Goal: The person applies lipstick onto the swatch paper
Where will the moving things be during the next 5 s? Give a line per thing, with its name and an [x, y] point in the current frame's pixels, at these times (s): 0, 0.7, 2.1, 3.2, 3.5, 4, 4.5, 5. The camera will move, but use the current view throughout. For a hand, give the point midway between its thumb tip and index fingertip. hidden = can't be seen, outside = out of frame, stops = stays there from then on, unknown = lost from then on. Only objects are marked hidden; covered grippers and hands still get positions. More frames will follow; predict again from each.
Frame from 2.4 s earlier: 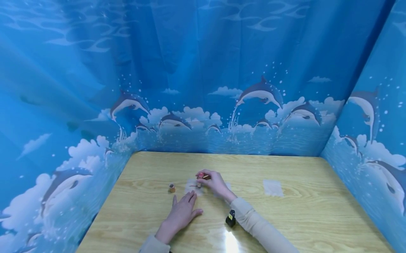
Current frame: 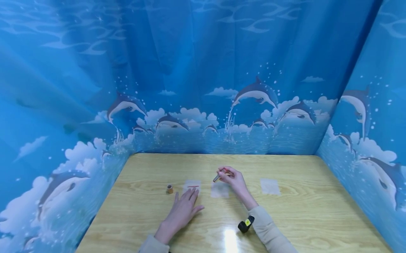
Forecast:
red lipstick in gold tube: [219, 176] [225, 176] [227, 175] [220, 180] stops
left hand: [200, 199] [213, 200] unknown
right hand: [218, 171] [224, 172] [226, 171] [214, 179] stops

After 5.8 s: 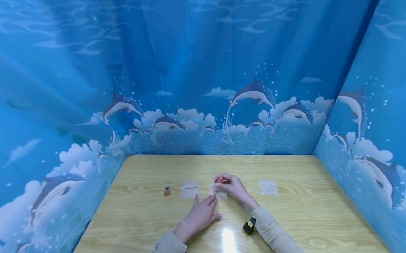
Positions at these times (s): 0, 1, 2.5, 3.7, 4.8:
red lipstick in gold tube: [219, 183] [223, 183] [229, 181] [234, 181] [246, 180]
right hand: [215, 182] [218, 182] [227, 177] [233, 177] [245, 175]

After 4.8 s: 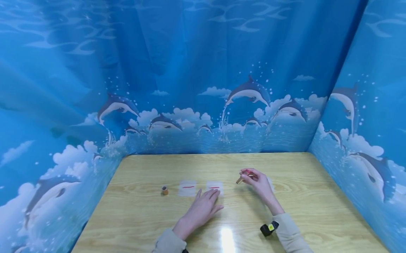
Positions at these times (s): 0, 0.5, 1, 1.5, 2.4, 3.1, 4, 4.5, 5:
red lipstick in gold tube: [242, 178] [252, 177] [261, 177] [270, 176] [271, 177] [267, 176] [263, 180] stops
left hand: [221, 199] [228, 196] [238, 194] [251, 194] [263, 199] stops
right hand: [241, 173] [251, 172] [261, 171] [270, 171] [270, 172] [265, 170] [259, 175] stops

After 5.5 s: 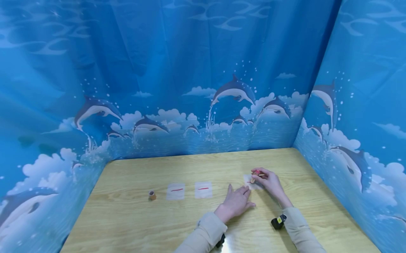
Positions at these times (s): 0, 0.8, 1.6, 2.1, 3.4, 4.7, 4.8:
red lipstick in gold tube: [256, 177] [259, 177] [263, 175] [263, 176] [260, 176] [246, 173] [245, 174]
right hand: [252, 173] [255, 173] [259, 171] [262, 170] [261, 171] [248, 171] [246, 171]

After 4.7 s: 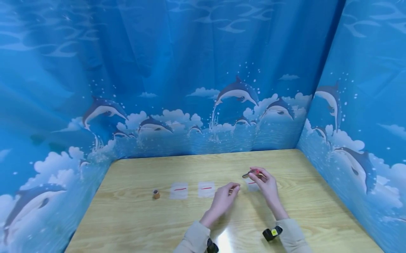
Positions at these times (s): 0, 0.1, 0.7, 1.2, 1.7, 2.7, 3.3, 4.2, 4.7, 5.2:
red lipstick in gold tube: [249, 174] [248, 174] [239, 174] [231, 178] [225, 178] [218, 186] [217, 189] [215, 188] stops
left hand: [239, 187] [237, 186] [232, 184] [230, 183] [221, 179] [218, 181] [218, 182] [214, 181] stops
right hand: [251, 171] [249, 171] [243, 173] [235, 177] [229, 180] [220, 189] [218, 191] [214, 190] [213, 189] [212, 193]

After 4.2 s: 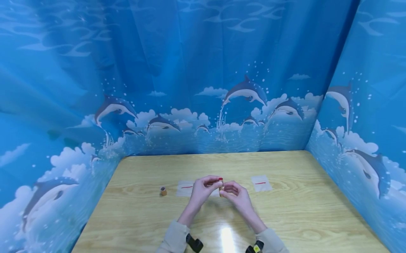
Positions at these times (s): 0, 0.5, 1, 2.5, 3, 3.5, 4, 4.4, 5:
left hand: [221, 180] [219, 179] [220, 180] [218, 179] [217, 177] [197, 174] [171, 175] [159, 182] [163, 189]

